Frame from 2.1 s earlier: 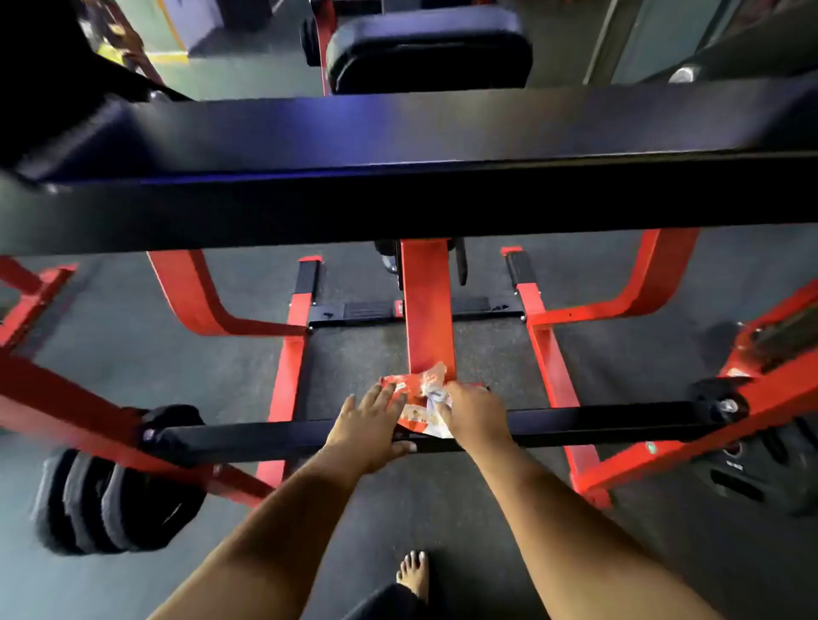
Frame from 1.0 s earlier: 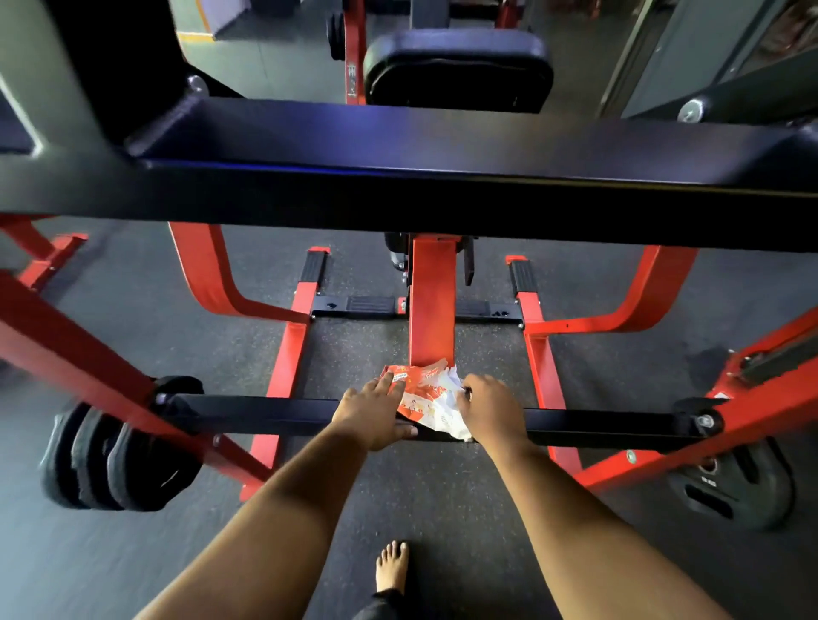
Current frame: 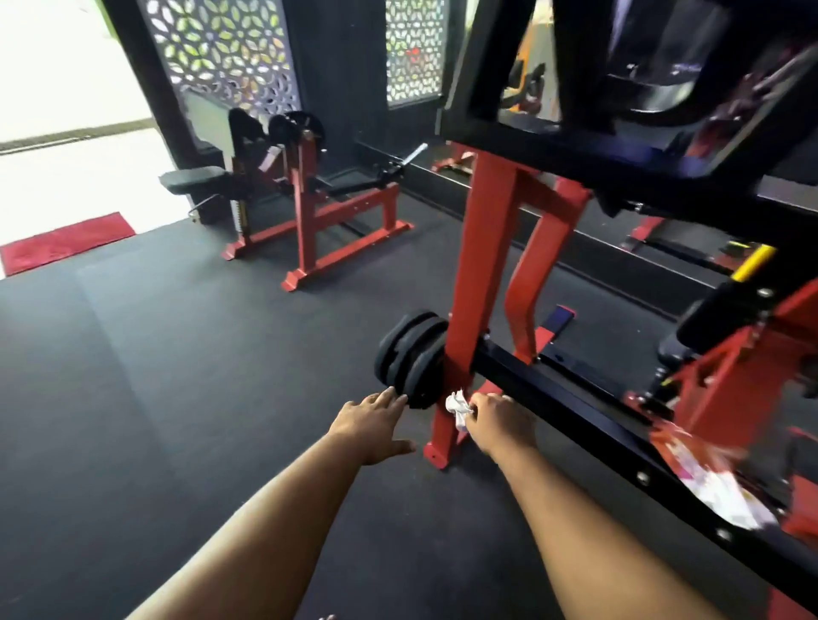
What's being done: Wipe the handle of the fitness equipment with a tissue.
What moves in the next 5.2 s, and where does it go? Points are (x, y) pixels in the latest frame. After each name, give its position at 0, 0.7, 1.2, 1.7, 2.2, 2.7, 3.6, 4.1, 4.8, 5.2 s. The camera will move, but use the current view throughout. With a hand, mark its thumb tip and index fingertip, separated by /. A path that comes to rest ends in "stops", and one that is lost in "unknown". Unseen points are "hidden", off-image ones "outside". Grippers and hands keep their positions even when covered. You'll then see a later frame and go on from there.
white tissue: (458, 408) (330, 282) (336, 213) (379, 173) (422, 145) (438, 117) (446, 91) (434, 82) (411, 78) (383, 77)
left hand: (417, 443)/(405, 388) (292, 290)/(287, 264) (305, 220)/(300, 206) (349, 171)/(348, 163) (399, 141)/(398, 134) (418, 120)/(415, 117) (437, 97)/(429, 95) (429, 90)/(420, 89) (409, 85)/(398, 86) (383, 84)/(372, 85)
right hand: (470, 412)/(472, 407) (339, 281)/(343, 283) (343, 212)/(347, 215) (384, 171)/(387, 175) (426, 145)/(428, 148) (441, 116)/(443, 118) (450, 91)/(451, 93) (437, 81)/(439, 82) (414, 76)/(414, 78) (386, 75)/(386, 76)

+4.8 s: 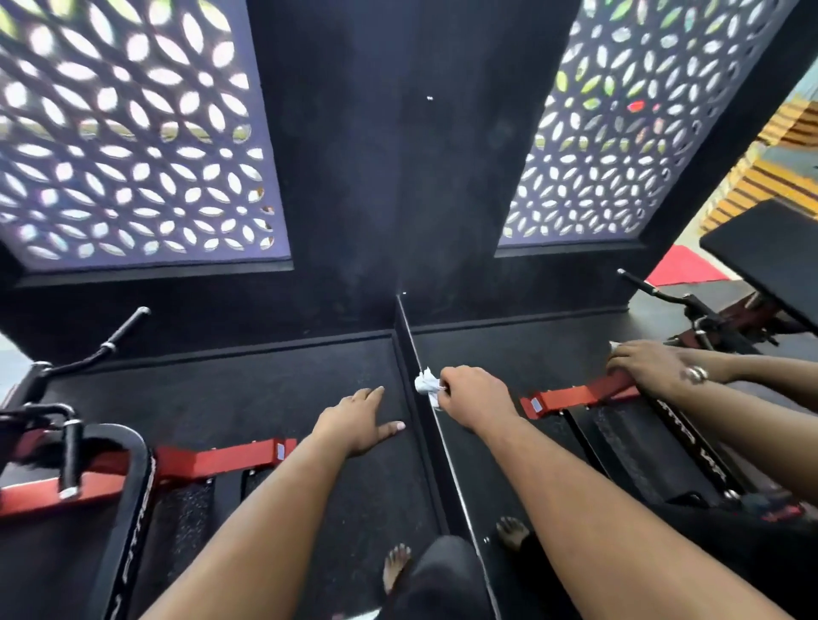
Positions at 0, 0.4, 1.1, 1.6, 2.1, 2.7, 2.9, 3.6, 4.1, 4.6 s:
white tissue: (429, 386) (361, 310) (221, 289) (155, 273) (105, 274) (81, 248) (77, 243) (34, 235) (40, 246) (57, 224)
left hand: (403, 422)/(379, 384) (343, 341)/(320, 319) (217, 303)/(198, 316) (156, 274)/(159, 285) (116, 280)/(108, 285) (77, 256)/(67, 260) (50, 244)/(74, 266) (45, 232)/(55, 244) (82, 270)/(88, 272) (45, 203)/(41, 225)
right hand: (446, 386)/(448, 388) (372, 307)/(376, 310) (236, 289)/(242, 286) (166, 269)/(161, 271) (109, 252)/(111, 257) (86, 229)/(94, 235) (73, 232)/(83, 234) (45, 223)/(49, 231) (40, 208)/(46, 222) (22, 199)/(28, 211)

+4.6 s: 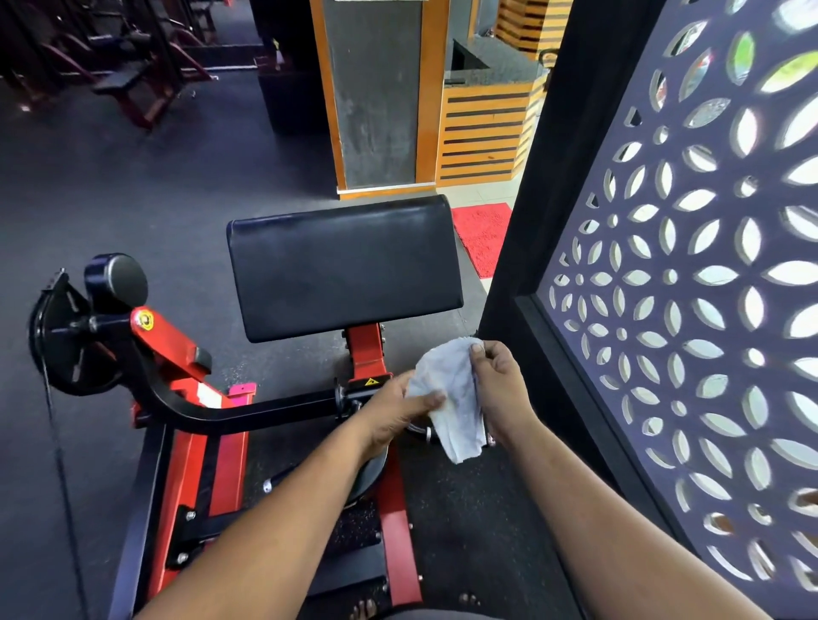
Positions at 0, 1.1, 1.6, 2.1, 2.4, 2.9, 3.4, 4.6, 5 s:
white tissue: (451, 396) (448, 369) (444, 367) (429, 376) (433, 390) (424, 422) (451, 439) (429, 435) (431, 437)
left hand: (451, 388)/(448, 379) (420, 356)/(426, 346) (414, 344)/(416, 338) (434, 328)/(431, 303) (436, 384)/(436, 375) (416, 405)/(421, 402) (408, 448)/(407, 426) (409, 394)/(401, 370) (412, 390)/(401, 373)
right hand: (473, 344)/(466, 353) (487, 361)/(480, 355) (504, 377)/(483, 373) (433, 366)/(428, 354) (436, 373)/(432, 364) (458, 395)/(448, 396) (455, 448)/(449, 429) (410, 435)/(431, 433) (413, 435)/(434, 438)

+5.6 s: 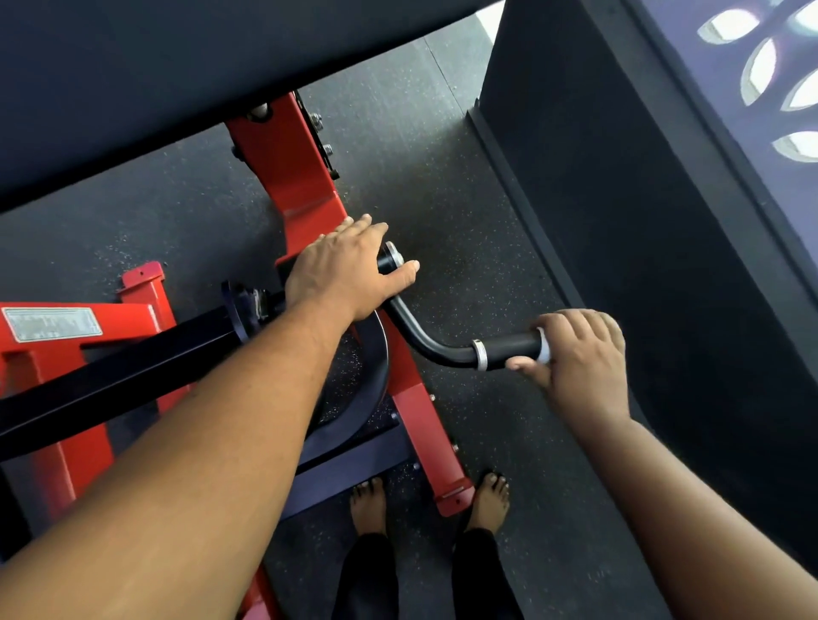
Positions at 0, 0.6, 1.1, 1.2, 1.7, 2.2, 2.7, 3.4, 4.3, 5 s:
white tissue: (543, 346) (481, 360) (474, 367) (468, 374) (543, 337) (549, 324) (592, 318) (572, 341) (472, 346) (507, 391)
right hand: (501, 349)/(538, 333) (444, 382)/(490, 349) (431, 386)/(474, 350) (431, 402)/(465, 338) (531, 313)/(580, 346) (613, 314)/(578, 317) (637, 297)/(612, 307) (599, 304)/(580, 327) (525, 316)/(488, 327) (532, 378)/(510, 360)

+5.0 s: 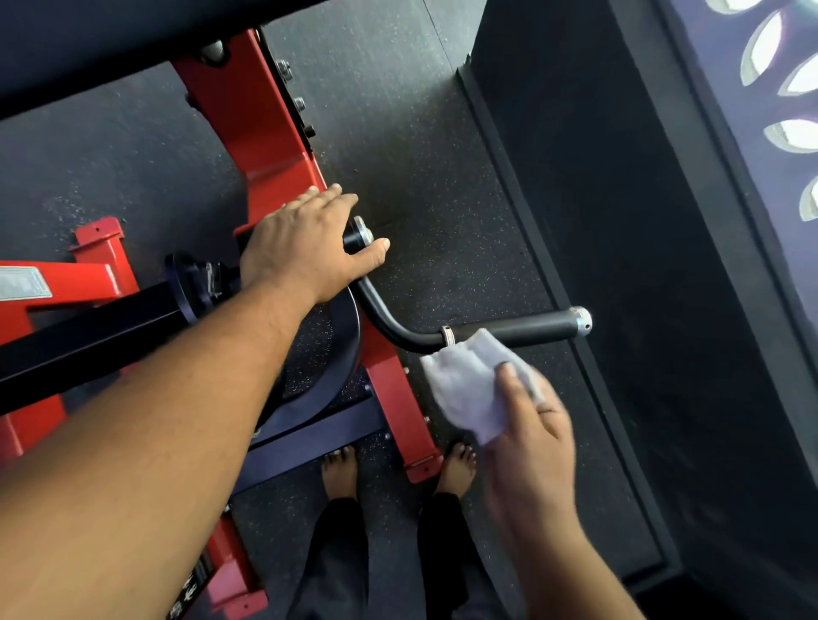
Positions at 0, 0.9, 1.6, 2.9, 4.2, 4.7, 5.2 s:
white tissue: (473, 382) (510, 329) (549, 315) (484, 330) (530, 313) (462, 331) (469, 370)
right hand: (499, 370)/(478, 351) (439, 377)/(482, 315) (468, 344)/(517, 323) (404, 376)/(460, 324) (574, 298)/(539, 305) (503, 300)/(476, 315) (495, 340)/(461, 338)

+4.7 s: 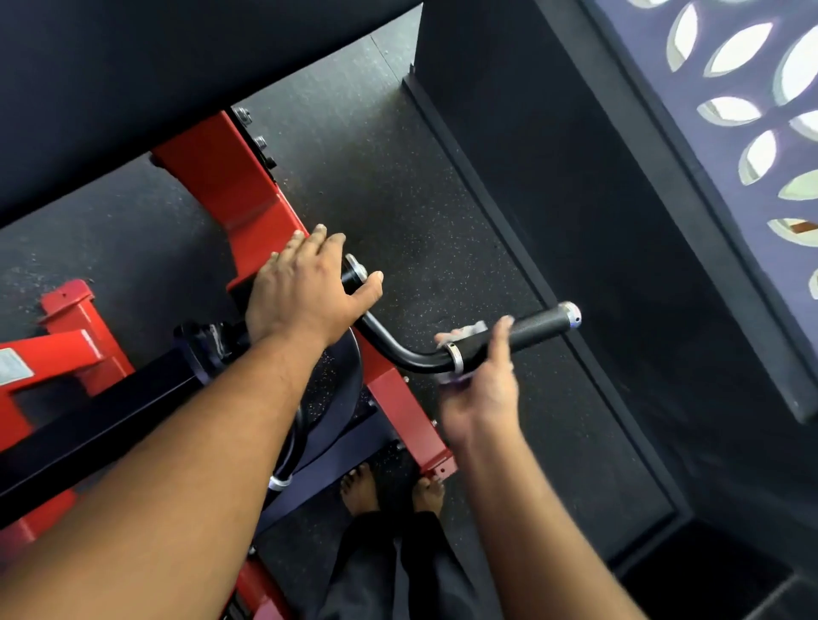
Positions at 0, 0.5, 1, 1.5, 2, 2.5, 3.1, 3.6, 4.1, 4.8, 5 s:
white tissue: (465, 345) (478, 380) (510, 328) (359, 429) (252, 482) (230, 513) (244, 505) (243, 495) (256, 486) (233, 505) (233, 504)
left hand: (378, 273)/(334, 234) (380, 273)/(334, 230) (377, 274)/(329, 223) (262, 393)/(247, 329) (72, 461)/(38, 405) (73, 461)/(53, 392) stops
right hand: (498, 310)/(476, 328) (498, 348)/(466, 352) (522, 346)/(510, 303) (369, 440)/(340, 398) (190, 583)/(235, 510) (202, 611)/(213, 504) outside/(222, 507) (200, 611)/(242, 501) (200, 599)/(249, 497) (178, 615)/(220, 511) (174, 589)/(210, 479)

